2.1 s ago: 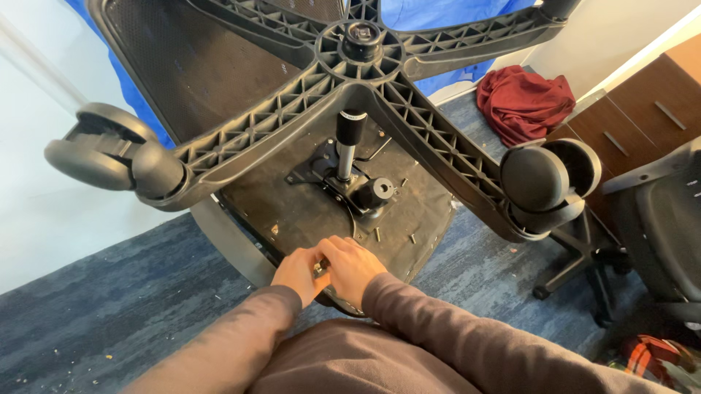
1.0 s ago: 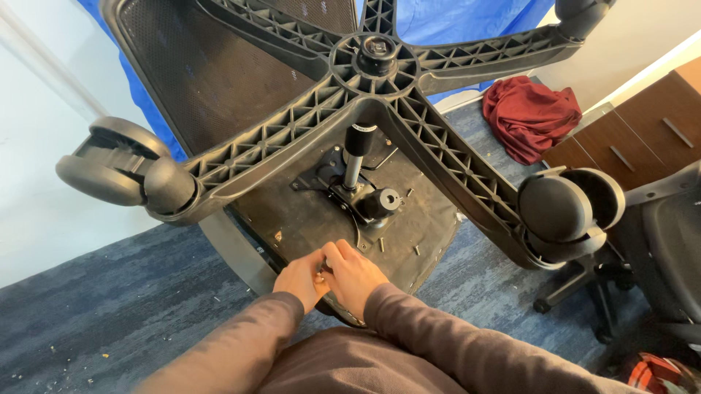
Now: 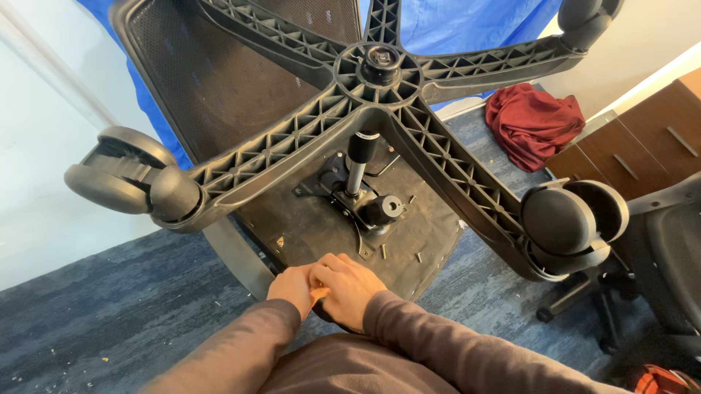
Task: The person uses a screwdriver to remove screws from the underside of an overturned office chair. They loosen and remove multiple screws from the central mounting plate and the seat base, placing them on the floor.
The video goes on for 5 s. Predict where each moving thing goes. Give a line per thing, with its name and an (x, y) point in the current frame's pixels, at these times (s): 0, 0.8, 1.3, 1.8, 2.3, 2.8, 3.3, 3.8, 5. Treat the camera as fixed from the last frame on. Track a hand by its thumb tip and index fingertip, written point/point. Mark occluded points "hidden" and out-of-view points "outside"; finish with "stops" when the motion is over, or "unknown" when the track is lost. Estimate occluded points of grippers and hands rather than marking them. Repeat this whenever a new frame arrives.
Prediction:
left hand: (326, 290)/(322, 278) (330, 287)/(318, 277) (324, 285)/(319, 271) (330, 282)/(327, 265) (325, 285)/(317, 272) (319, 284)/(318, 269) (321, 286)/(314, 273) (325, 287)/(317, 268) (328, 287)/(325, 275)
right hand: (324, 294)/(317, 285) (325, 293)/(319, 279) (322, 290)/(323, 273) (329, 283)/(315, 267) (319, 291)/(318, 277) (317, 293)/(315, 271) (321, 289)/(310, 275) (321, 280)/(313, 265) (324, 281)/(310, 271)

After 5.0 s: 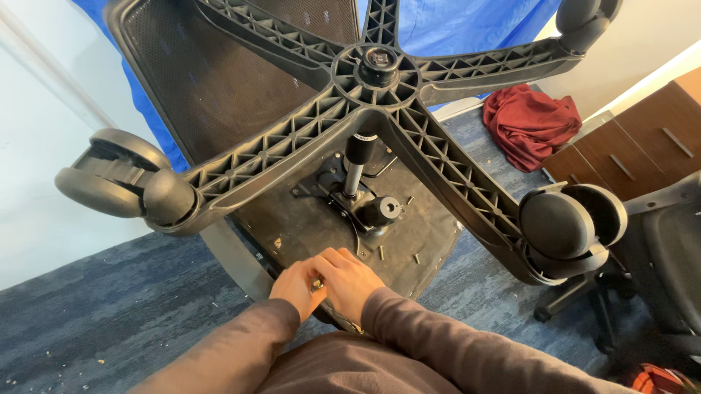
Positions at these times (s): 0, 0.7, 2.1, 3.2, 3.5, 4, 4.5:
right hand: (324, 281)/(310, 270) (321, 282)/(317, 266) (321, 287)/(315, 276) (315, 296)/(313, 277) (322, 292)/(309, 282) (320, 290)/(317, 273) (322, 281)/(321, 265)

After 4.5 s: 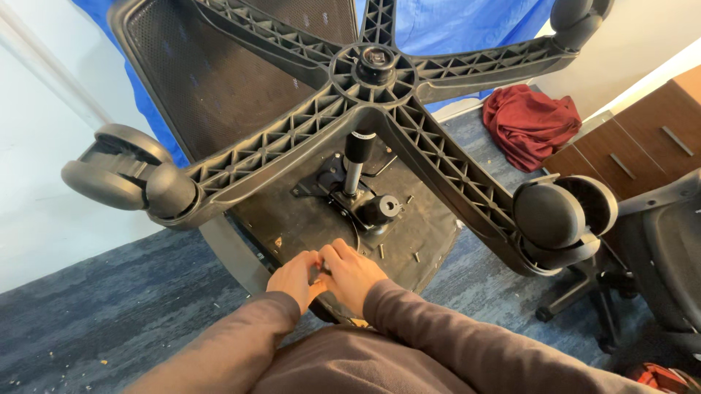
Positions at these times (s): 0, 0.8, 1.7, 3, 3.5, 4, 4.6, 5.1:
left hand: (326, 284)/(315, 268) (330, 287)/(323, 256) (333, 281)/(323, 267) (325, 283)/(318, 267) (324, 282)/(326, 266) (328, 286)/(318, 267) (330, 282)/(326, 264) (324, 283)/(321, 262)

